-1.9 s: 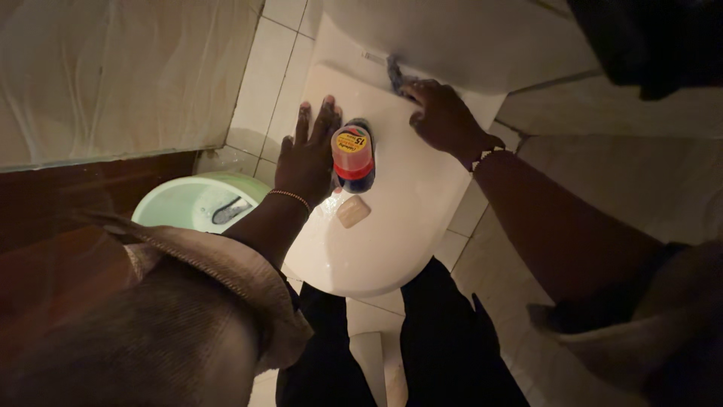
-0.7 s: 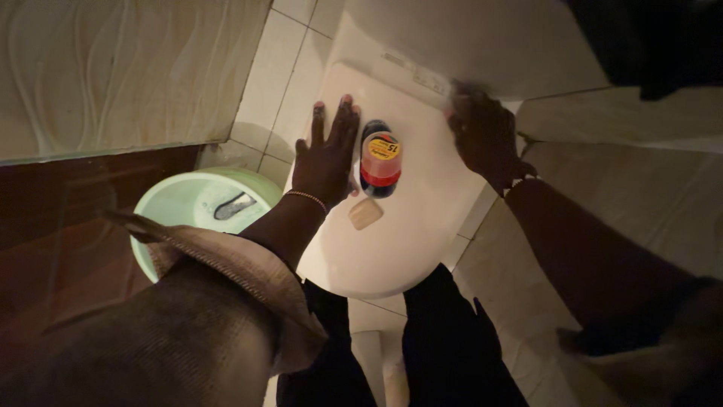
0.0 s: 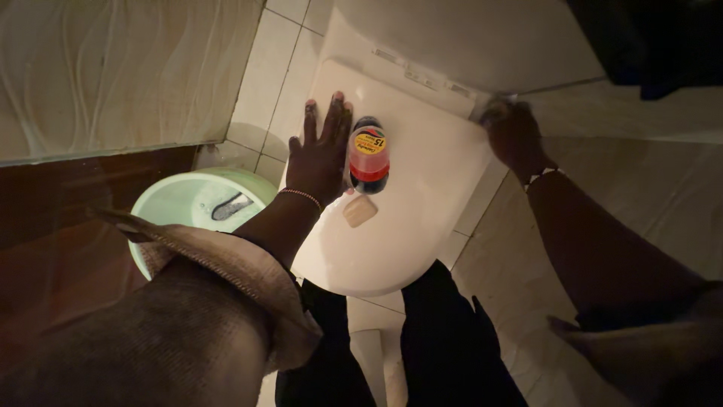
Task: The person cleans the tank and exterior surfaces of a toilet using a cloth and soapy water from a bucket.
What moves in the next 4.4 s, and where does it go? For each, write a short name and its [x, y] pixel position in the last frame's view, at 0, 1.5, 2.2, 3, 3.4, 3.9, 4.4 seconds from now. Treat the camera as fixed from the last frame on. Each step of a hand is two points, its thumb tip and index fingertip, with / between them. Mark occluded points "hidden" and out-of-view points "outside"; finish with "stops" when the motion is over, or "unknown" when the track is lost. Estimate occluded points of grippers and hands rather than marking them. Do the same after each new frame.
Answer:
small blue cleaning cloth: [495, 107] [351, 40] [358, 39] [424, 66] [397, 57] [415, 26] [434, 14]
left hand: [348, 184]/[347, 103] [353, 185]/[356, 101] [352, 187]/[349, 98] [347, 172]/[346, 95] [351, 52]/[354, 46] [414, 7]/outside [447, 1]/[420, 11]
right hand: [489, 122]/[487, 119] [361, 75]/[354, 30] [359, 62]/[367, 47] [428, 64]/[441, 76] [408, 55]/[413, 69] [450, 19]/[436, 25] [472, 2]/outside

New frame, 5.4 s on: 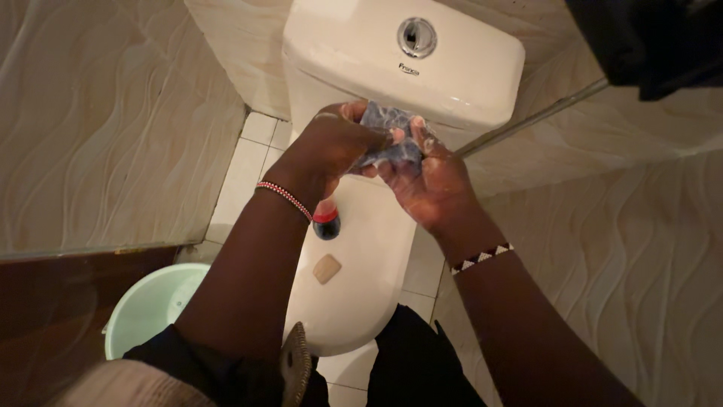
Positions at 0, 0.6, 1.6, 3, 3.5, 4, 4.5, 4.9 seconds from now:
small blue cleaning cloth: [390, 133] [391, 122] outside [500, 33] [338, 17] [298, 24] [256, 31] [415, 97]
left hand: [395, 130]/[388, 119] [387, 84]/[362, 95] [302, 14]/outside [367, 53]/outside [392, 120]/[352, 51] [350, 143]/[326, 65] [226, 89]/[180, 47] [329, 71]/[294, 10]
right hand: [421, 120]/[406, 125] [429, 108]/[420, 115] [312, 63]/outside [476, 66]/[485, 30] [338, 36]/[352, 26] [322, 17]/[355, 24] [256, 105]/[243, 82] [416, 152]/[419, 145]

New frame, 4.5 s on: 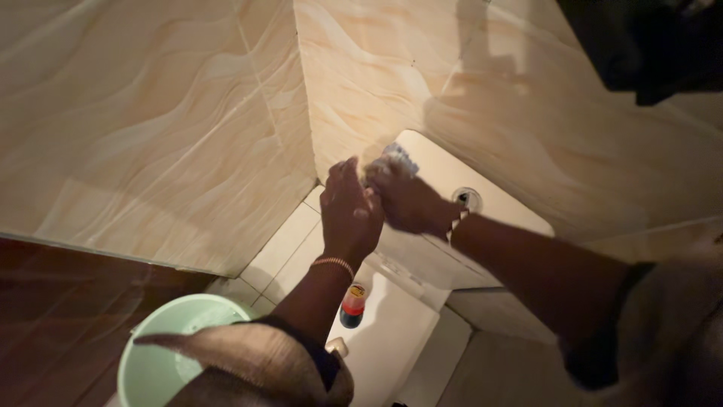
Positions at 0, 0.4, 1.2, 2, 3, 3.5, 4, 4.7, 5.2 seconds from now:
small blue cleaning cloth: [394, 161] [485, 239] hidden [488, 254] [432, 169] [417, 158] [437, 166] hidden hidden
left hand: [372, 193]/[356, 160] [435, 202]/[426, 160] [451, 226]/[440, 178] [450, 222]/[461, 184] [433, 153]/[427, 138] [397, 140]/[390, 119] [416, 139]/[420, 139] [378, 142]/[390, 139] [374, 190]/[376, 185]
right hand: [373, 203]/[369, 184] [475, 277]/[477, 273] [516, 270]/[503, 267] [470, 256]/[502, 229] [412, 210]/[432, 155] [433, 159]/[425, 162] [443, 162]/[435, 160] [415, 183]/[424, 148] [405, 185]/[416, 148]

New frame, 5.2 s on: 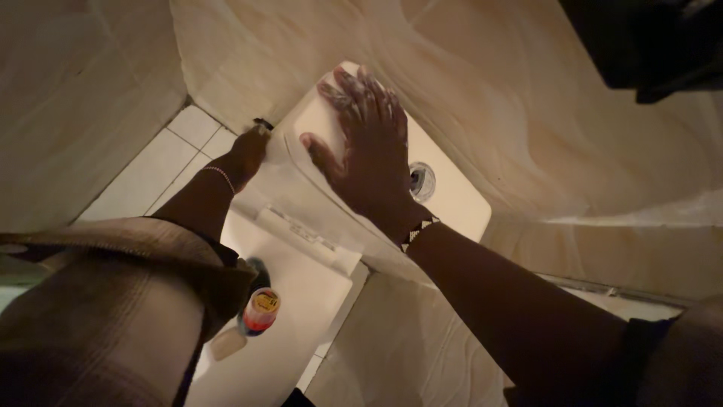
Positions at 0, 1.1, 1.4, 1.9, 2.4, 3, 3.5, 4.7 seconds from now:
small blue cleaning cloth: hidden hidden [269, 177] [340, 97] [319, 116] [302, 132] [275, 178] [291, 168]
left hand: [271, 136]/[275, 130] [297, 140]/[298, 145] [271, 168]/[274, 176] [321, 124]/[329, 114] [294, 160]/[309, 171] [301, 111]/[312, 120] [272, 172]/[280, 178] [257, 106]/[299, 118]
right hand: [305, 139]/[326, 85] [334, 153]/[344, 103] [329, 161]/[337, 107] [337, 160]/[344, 113] [340, 167]/[337, 117] [343, 160]/[340, 112] [336, 164]/[329, 111] [318, 148]/[318, 92]

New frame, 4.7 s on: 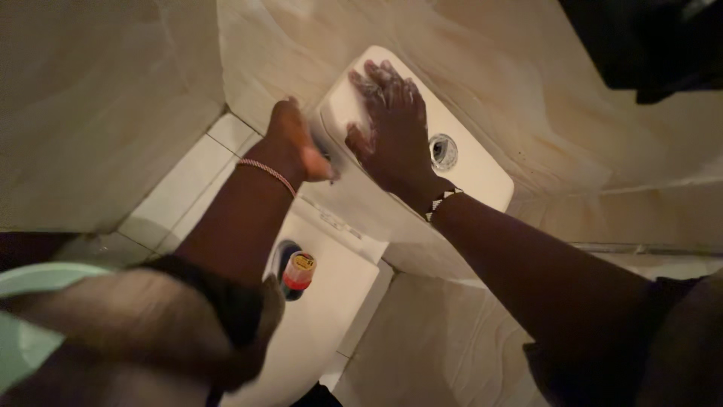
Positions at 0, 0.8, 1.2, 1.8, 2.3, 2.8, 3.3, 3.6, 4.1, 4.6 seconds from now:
small blue cleaning cloth: [321, 147] [297, 169] [288, 163] [277, 155] [294, 184] [316, 194] [324, 206] [317, 205] [377, 228] [412, 244]
left hand: [295, 80]/[330, 96] [299, 160]/[320, 149] [288, 153]/[309, 149] [286, 148]/[305, 149] [287, 153]/[305, 156] [293, 155]/[306, 160] [298, 170]/[308, 174] [311, 190]/[322, 194] [372, 212]/[392, 213] [402, 229]/[402, 240]
right hand: [353, 127]/[360, 69] [344, 126]/[367, 60] [346, 132]/[371, 61] [358, 132]/[382, 66] [355, 134]/[379, 65] [357, 130]/[384, 68] [359, 137]/[383, 79] [362, 127]/[389, 79] [427, 196]/[443, 162] [428, 302]/[415, 292]

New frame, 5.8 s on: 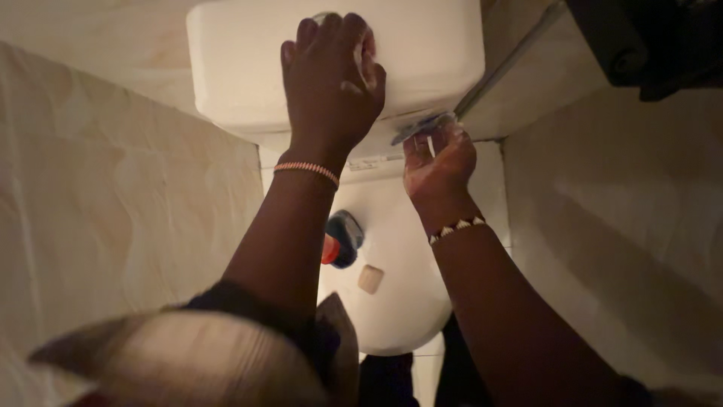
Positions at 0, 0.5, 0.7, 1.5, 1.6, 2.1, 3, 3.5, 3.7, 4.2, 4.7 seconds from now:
small blue cleaning cloth: [420, 129] [440, 133] [453, 147] [456, 135] [456, 133] [462, 119] [438, 163] [434, 166] [434, 170] stops
left hand: [367, 50]/[364, 46] [338, 94]/[328, 39] [342, 102]/[324, 34] [340, 107]/[322, 37] [341, 108]/[323, 38] [345, 103]/[327, 39] [353, 106]/[334, 38] [353, 110]/[337, 40] stops
right hand: [456, 124]/[443, 119] [476, 136]/[462, 117] [472, 113]/[456, 110] [477, 50]/[454, 56] [492, 60]/[466, 51] [487, 120]/[480, 96] [421, 186]/[436, 162] [420, 189]/[431, 170] [416, 190]/[431, 169] [416, 191]/[433, 167] [421, 187]/[434, 167]

